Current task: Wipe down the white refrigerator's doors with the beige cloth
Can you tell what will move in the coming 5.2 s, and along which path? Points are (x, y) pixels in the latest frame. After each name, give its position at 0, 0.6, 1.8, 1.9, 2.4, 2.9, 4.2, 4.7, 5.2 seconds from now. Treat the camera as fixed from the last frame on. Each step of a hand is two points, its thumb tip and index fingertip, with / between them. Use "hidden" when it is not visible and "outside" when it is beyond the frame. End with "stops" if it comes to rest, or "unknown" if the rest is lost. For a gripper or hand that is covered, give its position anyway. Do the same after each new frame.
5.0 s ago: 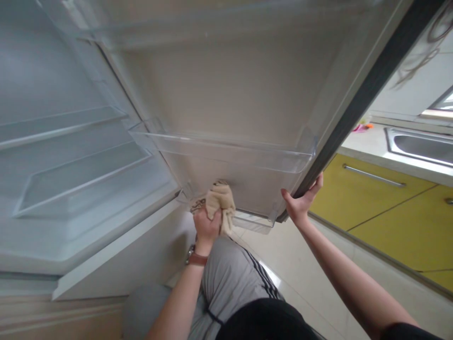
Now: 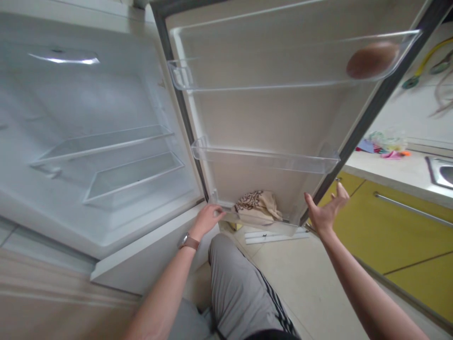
beige patterned cloth: (258, 207) (256, 204) (266, 219) (260, 219) (244, 217) (341, 210) (282, 221) (255, 227) (275, 226)
right hand: (304, 200)/(331, 187) (263, 202)/(267, 199) (263, 224)/(266, 212) (256, 223)/(260, 213) (245, 221)/(248, 212) (333, 220)/(334, 217) (281, 226)/(277, 213) (246, 214)/(254, 213) (267, 216)/(272, 213)

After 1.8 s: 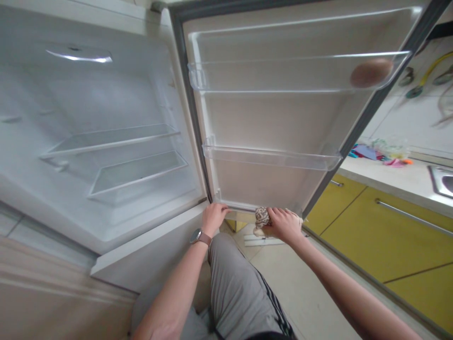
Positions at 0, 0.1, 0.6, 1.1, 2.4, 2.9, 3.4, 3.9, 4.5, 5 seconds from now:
beige patterned cloth: (268, 220) (262, 220) (246, 218) (343, 214) (284, 223) (256, 228) (277, 228) (273, 225) (260, 223) hidden
right hand: (265, 225)/(268, 213) (258, 224)/(261, 214) (247, 222)/(250, 213) (334, 223)/(336, 221) (282, 228)/(279, 215) (248, 214)/(255, 214) (269, 217)/(273, 215) (270, 208)/(269, 204) (253, 209)/(253, 212) unknown

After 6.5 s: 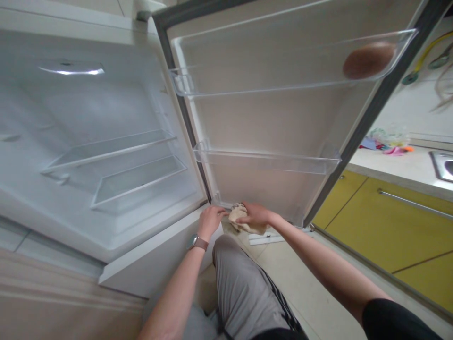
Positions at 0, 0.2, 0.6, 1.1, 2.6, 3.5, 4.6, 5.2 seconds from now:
beige patterned cloth: (243, 219) (250, 220) (267, 217) (266, 218) (266, 217) (265, 217) (249, 216) (249, 216)
right hand: (237, 221)/(240, 210) (250, 225)/(251, 210) (268, 222)/(271, 211) (266, 224)/(270, 213) (267, 223)/(270, 214) (268, 223)/(270, 213) (249, 221)/(254, 213) (250, 221)/(255, 213)

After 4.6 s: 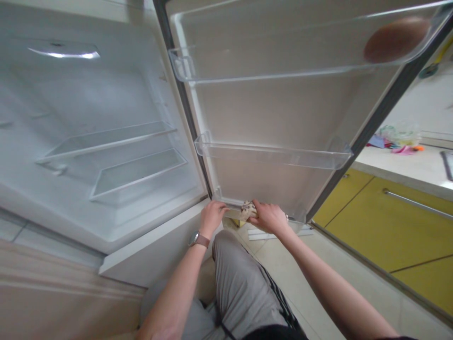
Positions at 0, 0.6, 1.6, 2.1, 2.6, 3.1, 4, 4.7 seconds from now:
beige patterned cloth: (250, 212) (250, 212) (250, 212) (250, 212) (250, 212) (250, 212) (251, 212) (265, 211)
right hand: (250, 218)/(255, 209) (250, 218)/(256, 210) (251, 217)/(256, 209) (251, 217)/(256, 209) (251, 218)/(256, 209) (251, 218)/(256, 210) (253, 218)/(254, 209) (275, 207)/(271, 199)

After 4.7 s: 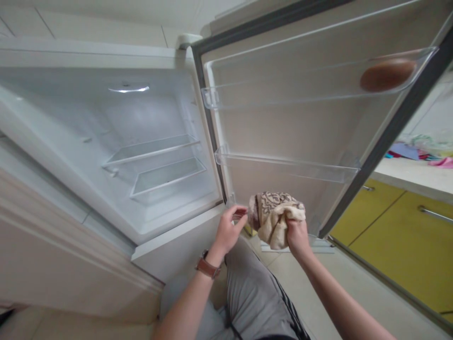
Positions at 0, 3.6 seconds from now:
beige patterned cloth: (277, 217) (222, 209)
left hand: (245, 216)/(247, 212) (228, 207)/(227, 206)
right hand: (286, 214)/(283, 207) (321, 202)/(369, 191)

